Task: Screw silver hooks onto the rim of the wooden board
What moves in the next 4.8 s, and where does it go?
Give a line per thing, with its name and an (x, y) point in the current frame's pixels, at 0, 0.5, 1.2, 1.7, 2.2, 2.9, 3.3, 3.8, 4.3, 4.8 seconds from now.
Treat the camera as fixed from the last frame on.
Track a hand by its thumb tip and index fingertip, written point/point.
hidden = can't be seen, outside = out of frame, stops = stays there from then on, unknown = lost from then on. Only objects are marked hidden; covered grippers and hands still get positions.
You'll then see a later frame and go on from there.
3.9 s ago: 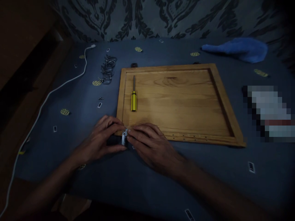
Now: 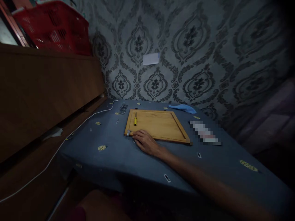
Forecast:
right hand: (131, 143)/(130, 137) (135, 137)/(131, 137) (136, 133)/(132, 132) stops

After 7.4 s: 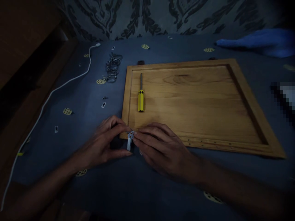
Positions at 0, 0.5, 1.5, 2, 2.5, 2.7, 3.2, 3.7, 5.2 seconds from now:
small screw: hidden hidden hidden (111, 101) (111, 101) (111, 101) (111, 102) hidden (111, 108)
left hand: (131, 151)/(133, 132) (132, 151)/(133, 131) (98, 106)/(101, 99) (92, 99)/(101, 101) (95, 101)/(104, 101) (93, 99)/(100, 102) (107, 105)/(113, 103) (104, 106)/(108, 107) (134, 152)/(133, 132)

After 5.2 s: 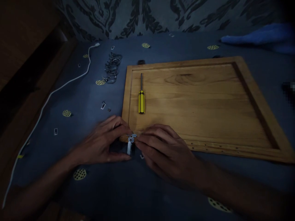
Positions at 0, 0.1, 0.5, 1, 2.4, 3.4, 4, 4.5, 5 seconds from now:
left hand: (134, 156)/(133, 135) (135, 156)/(134, 135) (134, 156)/(133, 135) (129, 152)/(131, 134) (134, 156)/(133, 136) stops

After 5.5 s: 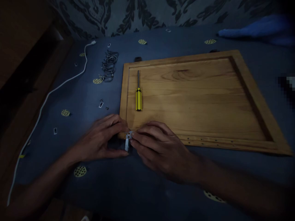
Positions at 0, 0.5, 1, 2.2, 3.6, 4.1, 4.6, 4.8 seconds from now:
left hand: (131, 151)/(130, 133) (130, 158)/(131, 130) (131, 153)/(131, 131) (130, 152)/(128, 135) (128, 151)/(127, 135) (124, 143)/(127, 129) (124, 145)/(126, 133) (129, 149)/(128, 134)
right hand: (136, 144)/(130, 143) (136, 143)/(131, 143) (136, 143)/(130, 143) (143, 137)/(134, 132) (102, 112)/(103, 105) (125, 116)/(123, 112) (141, 127)/(137, 126) (143, 125)/(140, 127)

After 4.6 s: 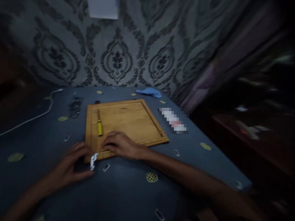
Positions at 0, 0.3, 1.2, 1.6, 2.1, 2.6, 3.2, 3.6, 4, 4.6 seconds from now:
left hand: (91, 168)/(92, 156) (95, 169)/(93, 157) (95, 170)/(92, 159) stops
right hand: (103, 147)/(101, 148) (105, 145)/(103, 148) (91, 158)/(95, 151) (93, 158)/(93, 150) (88, 158)/(93, 151) (96, 160)/(89, 161) (98, 157)/(92, 158) (100, 154)/(88, 157) (96, 157)/(88, 159) (95, 156)/(93, 157)

